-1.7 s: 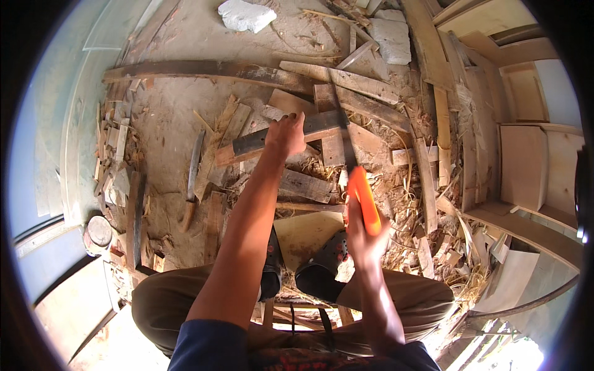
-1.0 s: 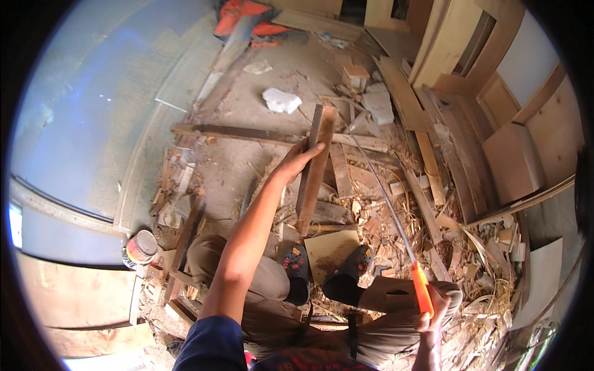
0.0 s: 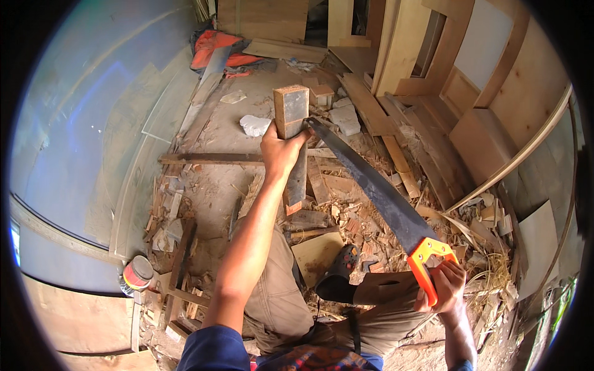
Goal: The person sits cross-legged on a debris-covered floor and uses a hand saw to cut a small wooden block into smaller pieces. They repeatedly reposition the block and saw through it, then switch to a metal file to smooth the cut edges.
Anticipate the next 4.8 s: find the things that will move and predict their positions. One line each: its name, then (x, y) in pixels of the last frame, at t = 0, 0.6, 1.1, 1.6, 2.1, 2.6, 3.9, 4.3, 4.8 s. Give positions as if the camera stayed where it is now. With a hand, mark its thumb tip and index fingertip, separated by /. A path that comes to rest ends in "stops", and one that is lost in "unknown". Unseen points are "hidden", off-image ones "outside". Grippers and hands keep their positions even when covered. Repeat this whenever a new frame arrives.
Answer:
short wooden beam with a dark face: (293, 148) (291, 132) (293, 135) (277, 156) (293, 194) (258, 206) (180, 231) (169, 222) (272, 189)
hand saw with orange handle: (390, 206) (397, 208) (400, 207) (420, 231) (380, 225) (372, 229) stops
long knife with wooden handle: (234, 216) hidden hidden hidden hidden hidden (234, 226) (233, 223) (344, 216)
left hand: (311, 130)/(296, 121) (309, 131)/(291, 118) (312, 133)/(293, 118) (293, 139)/(275, 125) (293, 174)/(286, 170) (263, 203)/(251, 191) (164, 237)/(141, 219) (155, 223)/(132, 213) (275, 182)/(258, 151)
right hand: (422, 288)/(434, 282) (440, 295)/(460, 287) (430, 294)/(452, 282) (430, 277)/(432, 276) (371, 250)/(379, 244) (333, 247)/(335, 241) (223, 257)/(233, 255) (228, 237)/(238, 234) (337, 237)/(338, 246)

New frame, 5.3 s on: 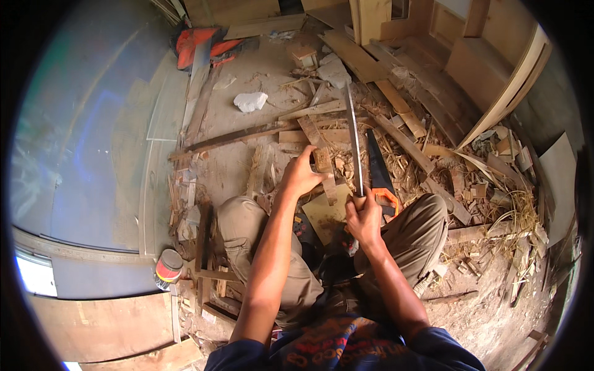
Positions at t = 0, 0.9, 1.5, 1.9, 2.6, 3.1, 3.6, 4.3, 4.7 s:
short wooden beam with a dark face: (325, 170) (325, 178) (322, 176) (325, 178) (329, 177) (338, 184) (333, 186) (329, 183) (329, 181)
long knife with wooden handle: (356, 162) (329, 164) (327, 165) (331, 165) (333, 162) (349, 168) (341, 173) (365, 172) (367, 178)
left hand: (328, 174)/(314, 146) (332, 187)/(314, 161) (331, 190)/(311, 161) (334, 190)/(314, 163) (331, 191)/(315, 165) (340, 197)/(324, 168) (337, 200)/(325, 174) (334, 197)/(317, 173) (333, 195)/(315, 165)
right hand: (350, 202)/(358, 185) (334, 207)/(340, 179) (333, 207)/(340, 178) (337, 208)/(344, 180) (339, 211)/(345, 180) (350, 219)/(358, 188) (349, 221)/(354, 191) (358, 215)/(364, 203) (359, 211)/(362, 207)

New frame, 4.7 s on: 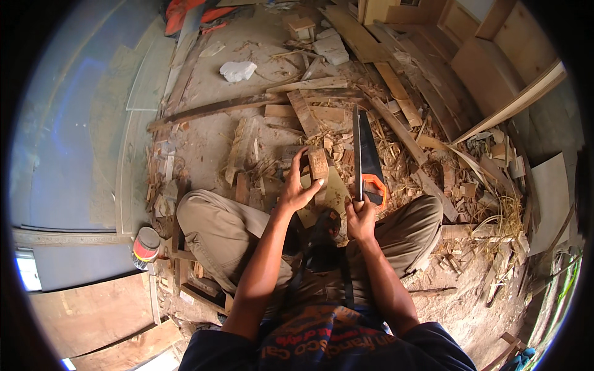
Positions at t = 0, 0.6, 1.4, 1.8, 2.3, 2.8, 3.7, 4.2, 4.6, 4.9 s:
short wooden beam with a dark face: (317, 166) (309, 174) (325, 175) (324, 174) (326, 174) (328, 170) (341, 173) (343, 180) (342, 174) (346, 176)
long knife with wooden handle: (358, 165) (358, 168) (328, 159) (326, 158) (326, 156) (330, 151) (346, 158) (353, 165) (349, 156) (355, 158)
left hand: (321, 181)/(304, 147) (324, 181)/(310, 155) (339, 186)/(321, 156) (339, 181)/(323, 159) (339, 180)/(322, 160) (336, 182)/(326, 157) (343, 189)/(333, 162) (343, 190)/(335, 164) (343, 187)/(332, 160) (345, 189)/(336, 164)
right hand: (347, 200)/(351, 195) (346, 197)/(350, 194) (329, 211)/(350, 177) (327, 205)/(347, 175) (328, 205)/(347, 175) (328, 203)/(350, 172) (345, 208)/(364, 173) (347, 212)/(365, 180) (346, 210)/(364, 176) (351, 213)/(368, 179)

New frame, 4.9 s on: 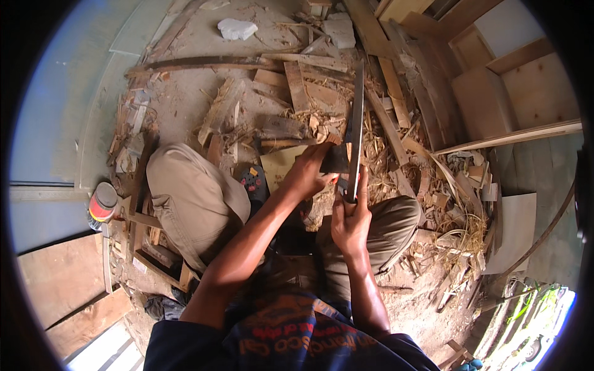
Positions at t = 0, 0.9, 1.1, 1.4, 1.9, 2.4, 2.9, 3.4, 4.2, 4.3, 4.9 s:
short wooden beam with a dark face: (338, 160) (338, 161) (340, 163) (335, 161) (307, 153) (318, 155) (309, 145) (308, 144) (311, 142) (315, 143) (319, 151)
long knife with wooden handle: (355, 144) (352, 150) (355, 150) (360, 148) (352, 125) (354, 120) (325, 133) (323, 130) (323, 128) (329, 129) (333, 138)
left hand: (333, 172)/(330, 144) (329, 175)/(328, 147) (333, 178)/(331, 148) (329, 170)/(324, 141) (321, 162)/(301, 135) (319, 172)/(311, 140) (314, 161)/(307, 126) (314, 162)/(306, 127) (311, 157)/(307, 125) (309, 156)/(308, 121) (318, 162)/(311, 129)
right hand: (339, 199)/(364, 168) (339, 204)/(362, 172) (343, 206)/(366, 174) (346, 196)/(367, 174) (332, 155)/(328, 156) (338, 141)/(336, 148) (314, 186)/(331, 158) (315, 184)/(328, 158) (317, 180)/(332, 153) (318, 185)/(336, 153) (323, 188)/(338, 163)

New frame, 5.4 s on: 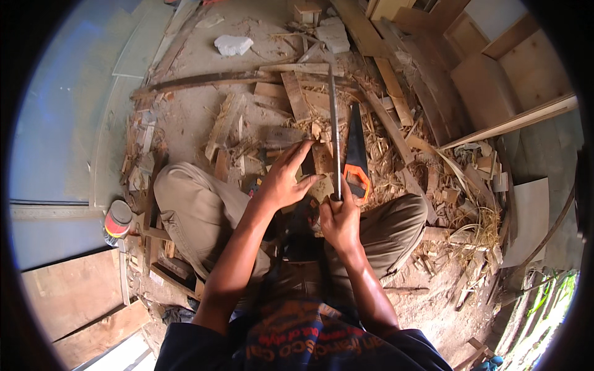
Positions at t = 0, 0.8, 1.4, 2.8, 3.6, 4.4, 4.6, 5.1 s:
short wooden beam with a dark face: (320, 160) (326, 160) (324, 163) (320, 153) (318, 154) (315, 154) (312, 155) (304, 154)
long knife with wooden handle: (335, 144) (338, 147) (335, 151) (344, 138) (379, 118) (342, 143) (323, 151) (337, 128)
left hand: (318, 176)/(309, 139) (323, 174)/(316, 139) (320, 183)/(313, 149) (316, 166)/(307, 134) (315, 167)/(306, 136) (311, 167)/(302, 137) (308, 169)/(300, 138) (303, 170)/(295, 138)
right hand: (326, 201)/(340, 174) (332, 198)/(341, 182) (331, 201)/(336, 191) (330, 198)/(336, 181) (335, 196)/(339, 186) (327, 197)/(333, 187) (320, 199)/(325, 194) (321, 197)/(327, 185)

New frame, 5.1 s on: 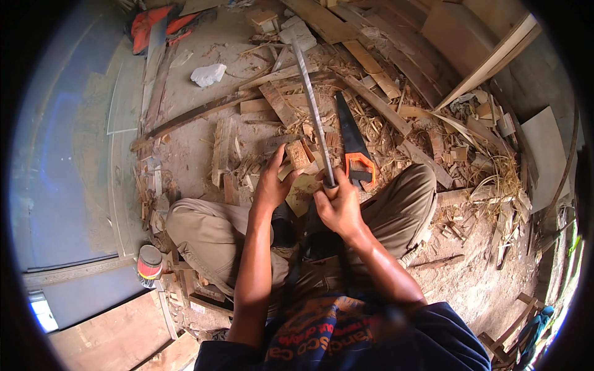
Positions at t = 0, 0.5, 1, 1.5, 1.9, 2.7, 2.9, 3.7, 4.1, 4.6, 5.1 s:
short wooden beam with a dark face: (297, 156) (297, 155) (292, 157) (293, 159) (290, 159) (287, 170) (285, 174) (286, 180) (280, 173) (286, 160) (286, 165)
long knife with wooden handle: (316, 122) (313, 114) (309, 117) (309, 119) (309, 128) (307, 124) (312, 133) (309, 152) (328, 132) (289, 156) (281, 160)
left hand: (300, 171)/(284, 144) (297, 171)/(282, 143) (293, 172)/(278, 146) (292, 173)/(279, 146) (288, 174)/(276, 147) (289, 184)/(276, 156) (284, 190)/(271, 163) (277, 198)/(264, 168) (262, 192)/(245, 166) (275, 175)/(261, 149) (278, 181)/(263, 155)
right hand: (320, 192)/(323, 179) (319, 191)/(322, 179) (316, 197)/(323, 190) (318, 196)/(325, 185) (315, 197)/(318, 186) (301, 165)/(303, 168) (301, 167)/(302, 176) (303, 173)/(307, 182) (322, 165)/(327, 171) (304, 202)/(305, 189) (304, 204)/(303, 191)

